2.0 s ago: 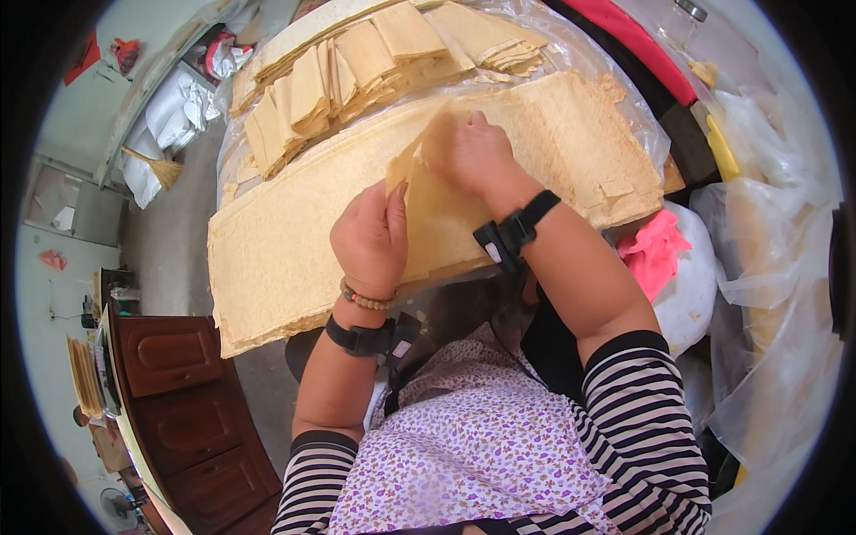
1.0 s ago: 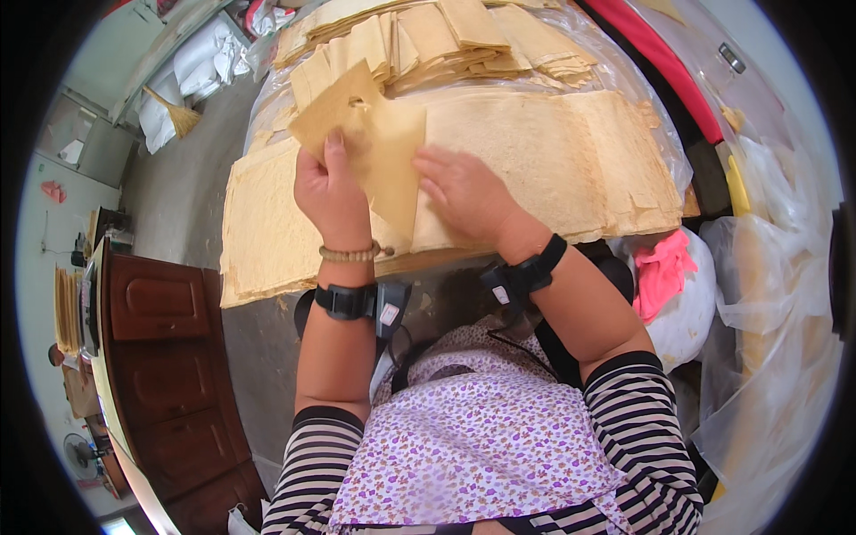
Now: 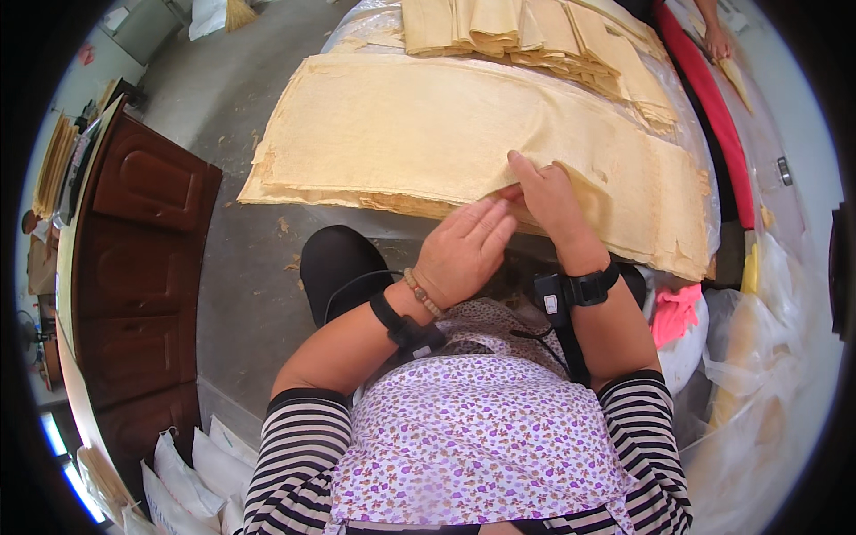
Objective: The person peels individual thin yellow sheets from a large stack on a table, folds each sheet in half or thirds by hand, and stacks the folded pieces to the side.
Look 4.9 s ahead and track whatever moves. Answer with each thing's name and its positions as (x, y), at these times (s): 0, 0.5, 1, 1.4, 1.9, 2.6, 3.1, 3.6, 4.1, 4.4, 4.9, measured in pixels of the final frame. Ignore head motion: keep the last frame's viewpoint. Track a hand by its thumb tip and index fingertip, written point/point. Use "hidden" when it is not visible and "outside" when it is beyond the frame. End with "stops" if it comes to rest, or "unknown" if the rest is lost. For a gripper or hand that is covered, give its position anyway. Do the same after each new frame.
long thin yellow sheet: (461, 134) (436, 119) (400, 124) (424, 134) (412, 139) (401, 135) (403, 122) (413, 129) (444, 124) (443, 120) (425, 106)
left hand: (503, 240)/(518, 218) (475, 223)/(470, 191) (407, 202)/(399, 185) (281, 187)/(288, 189) (322, 174)/(330, 180) (340, 169)/(347, 163) (341, 164)/(347, 160) (358, 173)/(357, 159) (314, 141)/(288, 136) (361, 126)/(365, 130) (357, 126)/(359, 131)
right hand: (510, 153)/(511, 187) (527, 112)/(508, 123) (532, 131)/(518, 133) (611, 173)/(599, 171) (535, 176)/(524, 197) (339, 186)/(345, 161) (374, 132)/(369, 149) (374, 139)/(375, 155) (404, 131)/(396, 140) (410, 133)/(402, 140) (389, 111)/(409, 113)

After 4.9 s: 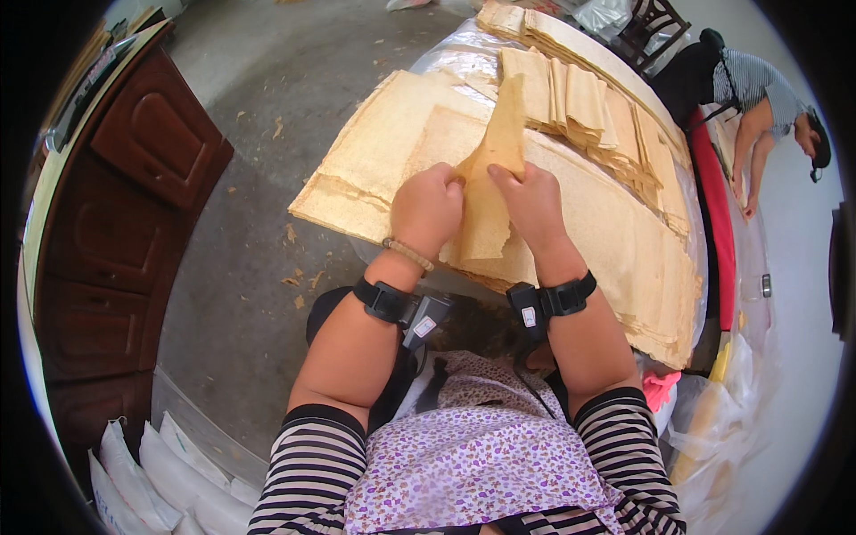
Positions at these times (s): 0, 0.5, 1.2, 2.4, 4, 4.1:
long thin yellow sheet: (535, 187) (537, 189) (561, 207) (526, 207) (560, 220) (560, 221)
left hand: (458, 177)/(454, 181) (467, 157)/(461, 161) (497, 156)/(505, 144) (456, 162)/(450, 157) (504, 210)/(511, 189) (503, 211)/(511, 189)
right hand: (488, 172)/(499, 177) (507, 187)/(505, 194) (512, 177)/(510, 181) (552, 207)/(546, 204) (604, 220)/(595, 230) (607, 215)/(599, 226)

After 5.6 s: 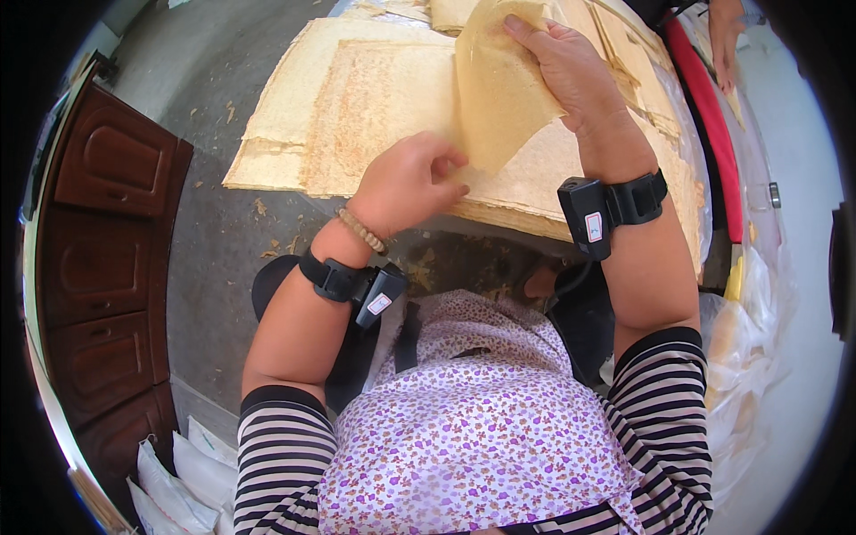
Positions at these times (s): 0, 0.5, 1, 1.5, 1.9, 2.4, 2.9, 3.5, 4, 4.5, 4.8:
long thin yellow sheet: (508, 100) (522, 119) (516, 131) (513, 116) (519, 108) (519, 110) (518, 114) (505, 130) (505, 129) (534, 137) (563, 138)
left hand: (462, 185)/(459, 162) (437, 176)/(449, 161) (438, 167)/(446, 158) (428, 171)/(431, 167) (428, 169)/(426, 168) (425, 169)/(423, 165) (420, 173)/(418, 171) (452, 129)/(462, 120) (448, 124)/(463, 108) (435, 126)/(456, 101) (436, 129)/(458, 102)
right hand: (510, 21)/(498, 28) (569, 69)/(551, 72) (498, 216)/(490, 224) (464, 169)/(469, 167) (462, 172)/(463, 166) (474, 179)/(469, 173) (516, 153)/(508, 154) (554, 85)/(553, 98) (556, 88)/(568, 96) (604, 94)/(596, 98) (651, 98)/(644, 97)

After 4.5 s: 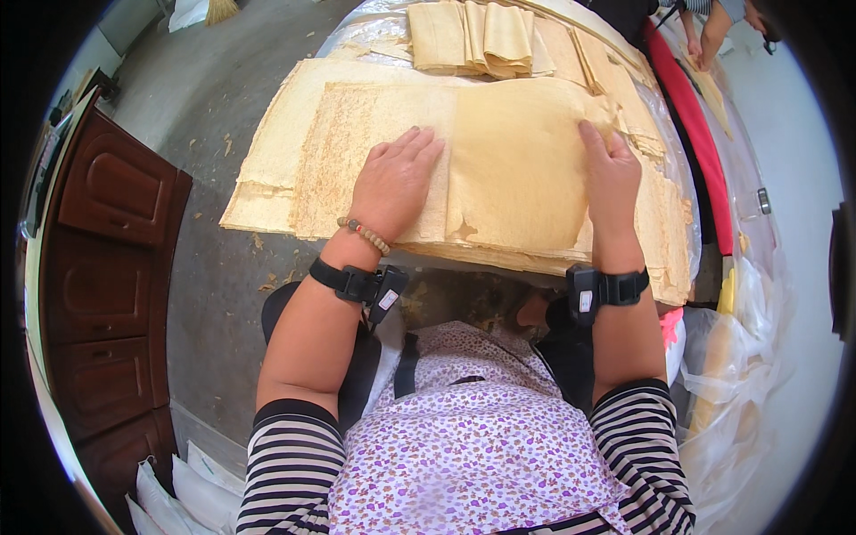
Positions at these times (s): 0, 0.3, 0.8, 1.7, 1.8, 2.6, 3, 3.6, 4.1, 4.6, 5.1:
long thin yellow sheet: (522, 167) (550, 167) (593, 163) (683, 199) (699, 209) (529, 147) (506, 146) stops
left hand: (419, 167)/(439, 140) (420, 169)/(440, 141) (420, 170)/(440, 143) (408, 172)/(431, 145) (406, 172)/(430, 146) (362, 301)/(375, 288) (370, 254)/(368, 231) (401, 245)/(390, 242) stops
right hand: (582, 125)/(575, 128) (629, 125)/(622, 123) (674, 106)/(665, 105) (812, 195)/(798, 194) (827, 200)/(814, 191) (425, 106)/(406, 102) (484, 285)/(472, 291) (469, 299)/(467, 290) (466, 295)/(466, 286) (475, 304)/(472, 294) (468, 295)/(468, 286)

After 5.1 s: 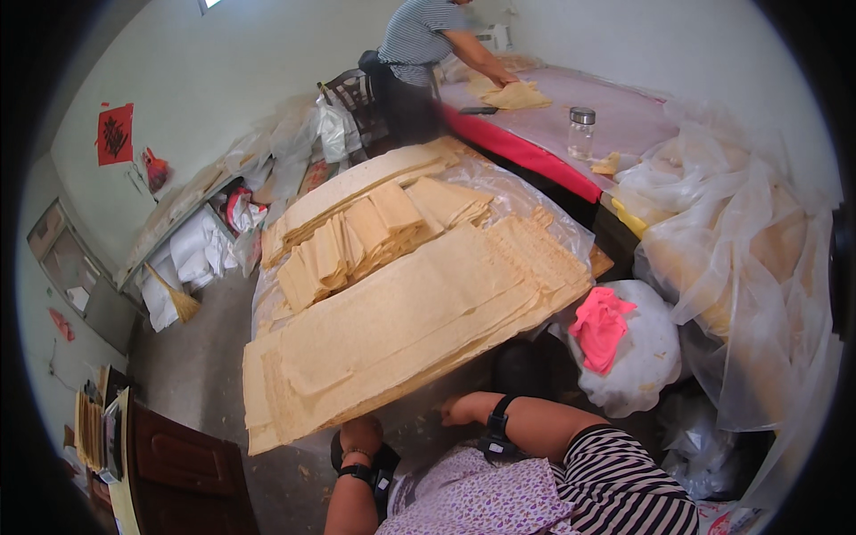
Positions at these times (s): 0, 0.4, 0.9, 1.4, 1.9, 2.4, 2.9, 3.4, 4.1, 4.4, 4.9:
long thin yellow sheet: (399, 312) (399, 312) (399, 312) (399, 312) (399, 312) (399, 312) (398, 308) (385, 345) (412, 351) (386, 350) (380, 340)
left hand: (376, 422)/(373, 422) (375, 421)/(371, 423) (375, 420)/(372, 421) (374, 419)/(370, 420) (367, 431)/(361, 424) (326, 433)/(327, 426) (292, 363)/(297, 372) (256, 372)/(257, 371) (443, 377)/(441, 352) (358, 402)/(368, 383) (332, 385)/(337, 382)
right hand: (440, 425)/(442, 419) (444, 423)/(447, 417) (446, 420)/(448, 414) (446, 419)/(447, 413) (447, 420)/(449, 417) (515, 332)/(504, 332) (506, 312)/(490, 318) (488, 344)/(482, 359) (471, 373)/(463, 386) (449, 412)/(446, 414) (413, 304)/(410, 319)

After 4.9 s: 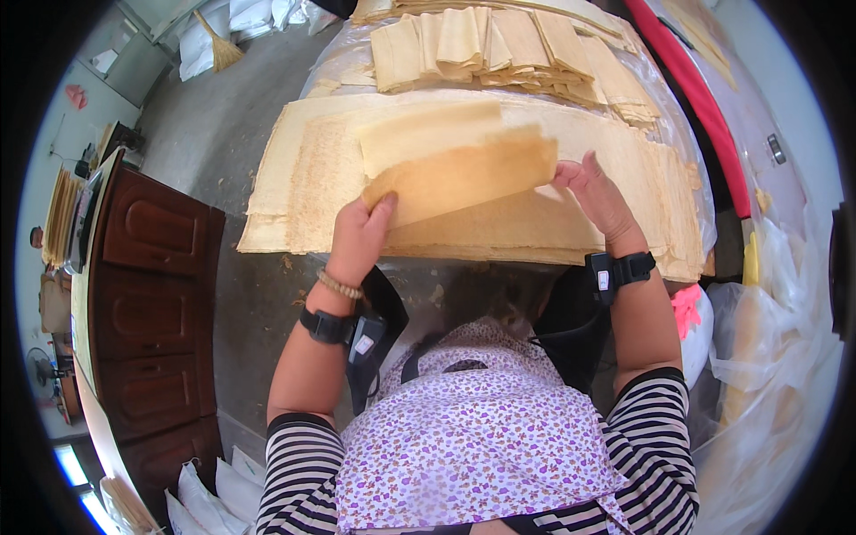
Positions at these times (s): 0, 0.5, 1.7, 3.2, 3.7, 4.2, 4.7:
long thin yellow sheet: (455, 163) (451, 170) (466, 193) hidden hidden hidden hidden
left hand: (393, 200)/(398, 198) (397, 189)/(386, 192) (413, 174)/(394, 171) (300, 186)/(304, 182) (297, 233)/(300, 230) (321, 252)/(305, 237) (341, 247)/(343, 232)
right hand: (554, 163)/(534, 174) (514, 180)/(521, 160) (535, 171)/(547, 180) (508, 219)/(507, 193) (426, 236)/(417, 204) (410, 235)/(406, 210) (608, 249)/(600, 233)

